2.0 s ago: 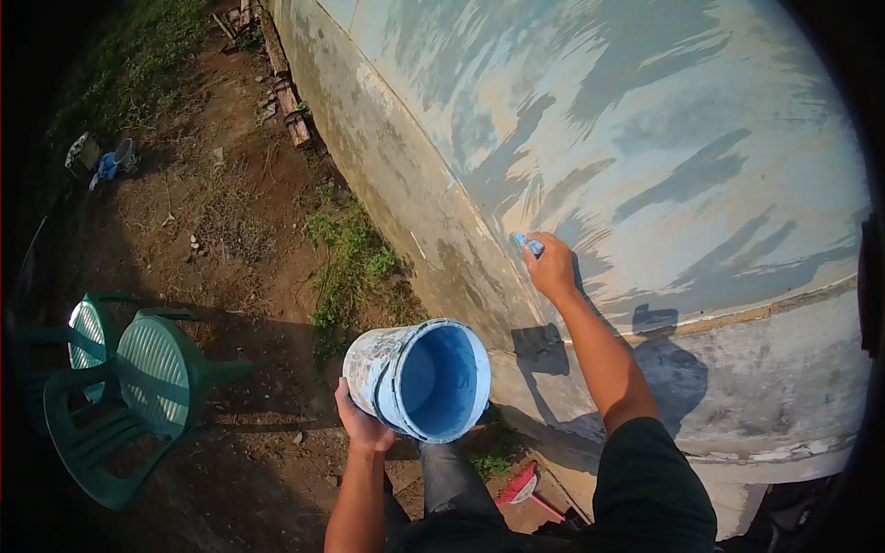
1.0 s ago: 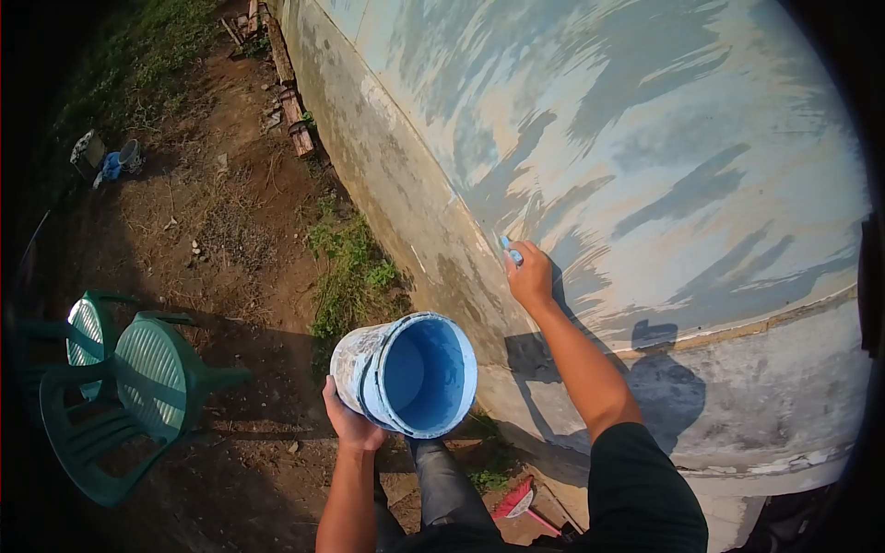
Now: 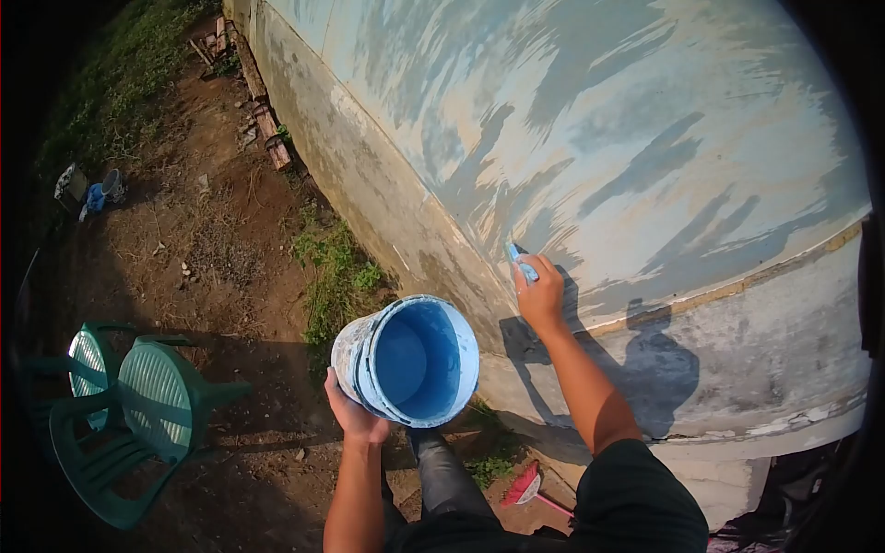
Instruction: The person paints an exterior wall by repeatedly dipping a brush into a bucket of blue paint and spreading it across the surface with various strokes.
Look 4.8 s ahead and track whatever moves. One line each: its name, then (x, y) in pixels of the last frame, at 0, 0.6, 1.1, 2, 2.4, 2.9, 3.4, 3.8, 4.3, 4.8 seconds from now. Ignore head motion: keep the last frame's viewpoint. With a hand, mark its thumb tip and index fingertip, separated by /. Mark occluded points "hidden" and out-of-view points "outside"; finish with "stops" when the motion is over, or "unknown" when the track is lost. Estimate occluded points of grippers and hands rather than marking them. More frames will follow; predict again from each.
blue paint bucket: (407, 362) (424, 366) (446, 364) (447, 367) (453, 369) (450, 365) (449, 356) (441, 339) (443, 286) (422, 246)
blue-handled paintbrush: (520, 261) (524, 294) (543, 310) (607, 308) (565, 312) (604, 277) (675, 250) (543, 287) (693, 205) (535, 253)
left hand: (327, 367)/(364, 341) (349, 365)/(387, 345) (373, 357)/(411, 340) (377, 358)/(415, 342) (378, 359)/(420, 340) (369, 358)/(414, 336) (369, 350)/(412, 329) (373, 322)/(419, 304) (375, 249)/(424, 243) (359, 212)/(405, 210)
right hand: (517, 268)/(522, 260) (523, 302)/(525, 296) (543, 320)/(547, 314) (596, 327)/(600, 320) (564, 326)/(565, 315) (580, 300)/(579, 297) (658, 280)/(660, 264) (523, 309)/(523, 308) (670, 236)/(674, 222) (521, 276)/(520, 264)

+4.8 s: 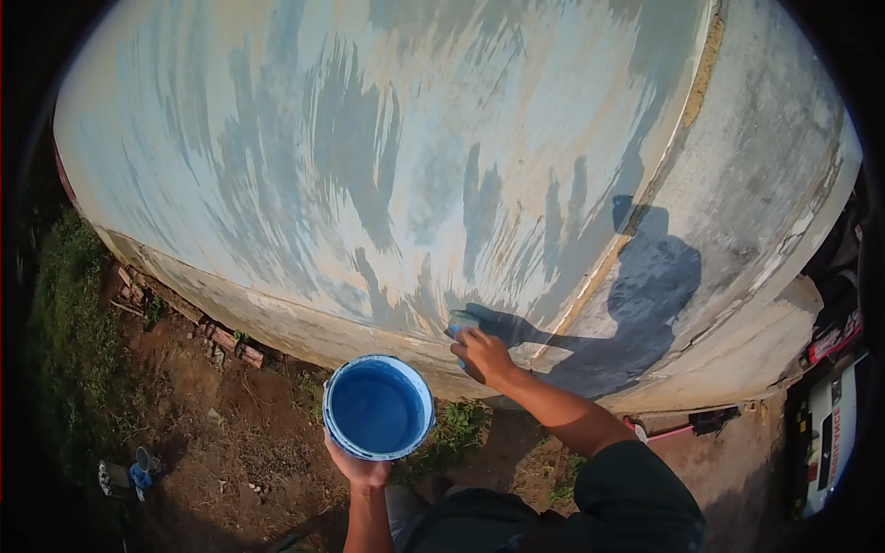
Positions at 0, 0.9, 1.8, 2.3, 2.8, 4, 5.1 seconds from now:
blue paint bucket: (378, 408) (340, 373) (345, 380) (358, 388) hidden (321, 353) (313, 344)
blue-handled paintbrush: (460, 330) (495, 375) (506, 353) (523, 360) (523, 379) (479, 274) (478, 365)
left hand: (328, 420)/(351, 395) (294, 363)/(321, 344) (315, 349)/(348, 352) (331, 357)/(363, 362) unknown
right hand: (464, 353)/(456, 347) (504, 377)/(505, 374) (511, 360)/(511, 357) (532, 360)/(531, 359) (528, 387)/(530, 385) (488, 298)/(490, 294) (486, 376)/(488, 374)

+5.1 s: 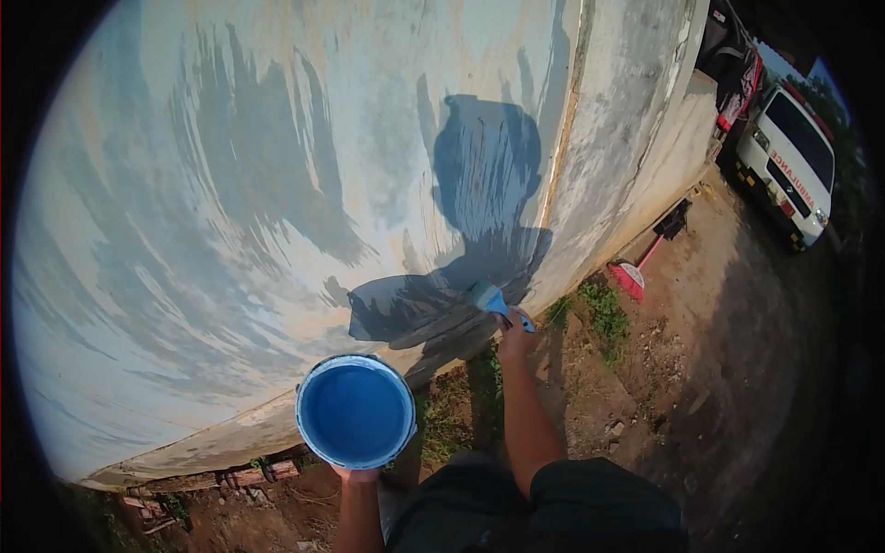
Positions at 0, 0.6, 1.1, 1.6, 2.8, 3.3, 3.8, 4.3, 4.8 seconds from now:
blue paint bucket: (355, 412) (366, 415) (374, 417) (347, 427) (275, 412) (256, 420) (253, 415) (254, 425) (228, 439)
blue-handled paintbrush: (498, 304) (510, 296) (487, 282) (430, 265) (241, 429) (215, 448) (226, 426) (315, 389) (323, 339)
right hand: (513, 307)/(512, 305) (517, 294)/(516, 293) (499, 296)/(498, 293) (446, 284)/(445, 280) (250, 425)/(253, 412) (208, 448)/(216, 442) (236, 431)/(238, 421) (341, 403)/(333, 394) (342, 350)/(344, 343)

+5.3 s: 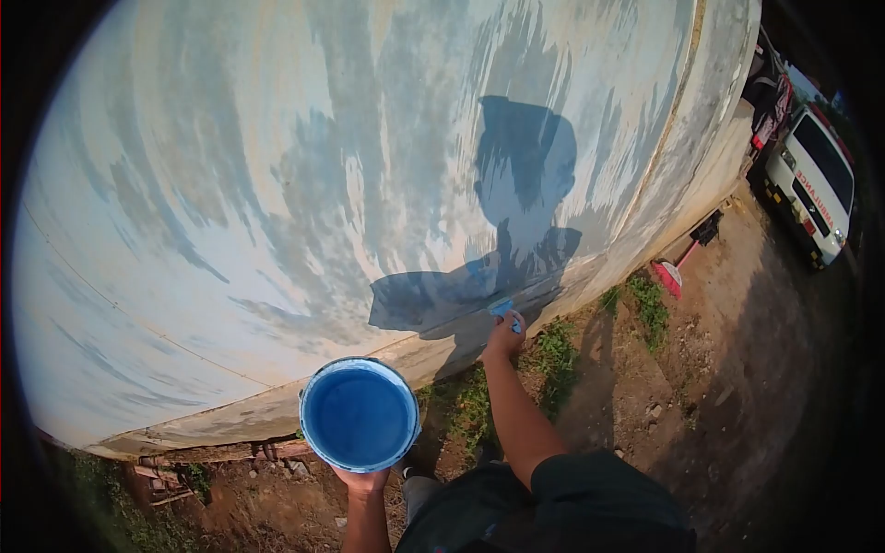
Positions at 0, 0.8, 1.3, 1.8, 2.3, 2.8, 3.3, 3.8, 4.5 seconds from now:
blue-handled paintbrush: (506, 311) (501, 310) (446, 335) (481, 313) (484, 301) (478, 305) (460, 281) (477, 246) (504, 296)
right hand: (510, 308)/(508, 308) (511, 319)/(508, 316) (462, 342)/(460, 337) (479, 323)/(478, 320) (484, 312)/(482, 309) (478, 312)/(476, 311) (473, 301)/(470, 297) (490, 259)/(484, 255) (515, 294)/(512, 295)

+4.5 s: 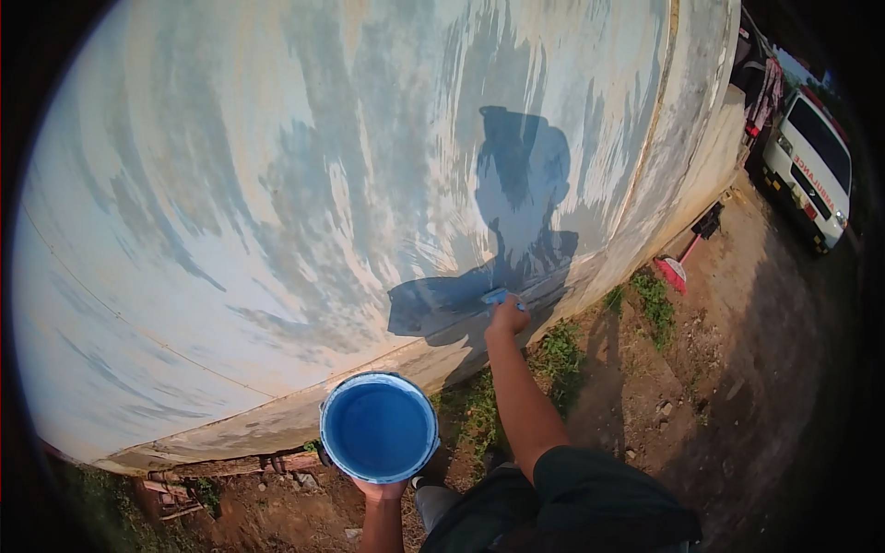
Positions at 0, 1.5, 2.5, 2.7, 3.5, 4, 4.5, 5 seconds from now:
blue paint bucket: hidden hidden (323, 445) (325, 442) (349, 426) (367, 426) (381, 390) (390, 392)
blue-handled paintbrush: (501, 297) (435, 315) (448, 321) (445, 328) (478, 321) (481, 252) (493, 292) (509, 294)
right hand: (511, 295)/(509, 296) (447, 333)/(445, 332) (459, 326)/(460, 322) (456, 328)/(453, 327) (489, 321)/(487, 320) (497, 272)/(495, 265) (498, 292)/(497, 291) (518, 291)/(515, 293)

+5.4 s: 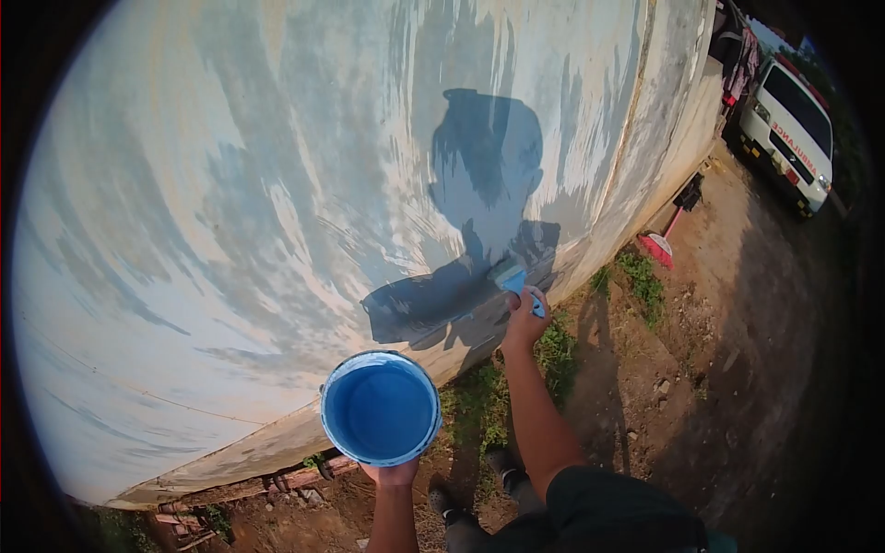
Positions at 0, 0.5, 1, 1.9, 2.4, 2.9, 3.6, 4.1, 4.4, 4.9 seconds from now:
blue paint bucket: (380, 408) (392, 414) (376, 413) (343, 416) (348, 416) (353, 419) (389, 412) (410, 407) (416, 392) (394, 348)
blue-handled paintbrush: (516, 282) (524, 287) (482, 210) (471, 271) (438, 301) (479, 291) (527, 242) (548, 189) (523, 248) (482, 156)
left hand: (355, 427)/(377, 403) (353, 427)/(373, 401) (345, 436)/(367, 405) (316, 443)/(338, 412) (310, 439)/(331, 411) (315, 444)/(339, 416) (348, 446)/(372, 406) (370, 441)/(396, 400) (368, 430)/(394, 386) (346, 402)/(383, 343)
right hand: (524, 288)/(522, 288) (533, 295)/(532, 291) (513, 234)/(508, 226) (494, 286)/(489, 283) (447, 298)/(446, 298) (491, 295)/(489, 291) (540, 250)/(536, 245) (572, 199)/(563, 196) (539, 245)/(533, 247) (565, 86)/(520, 96)

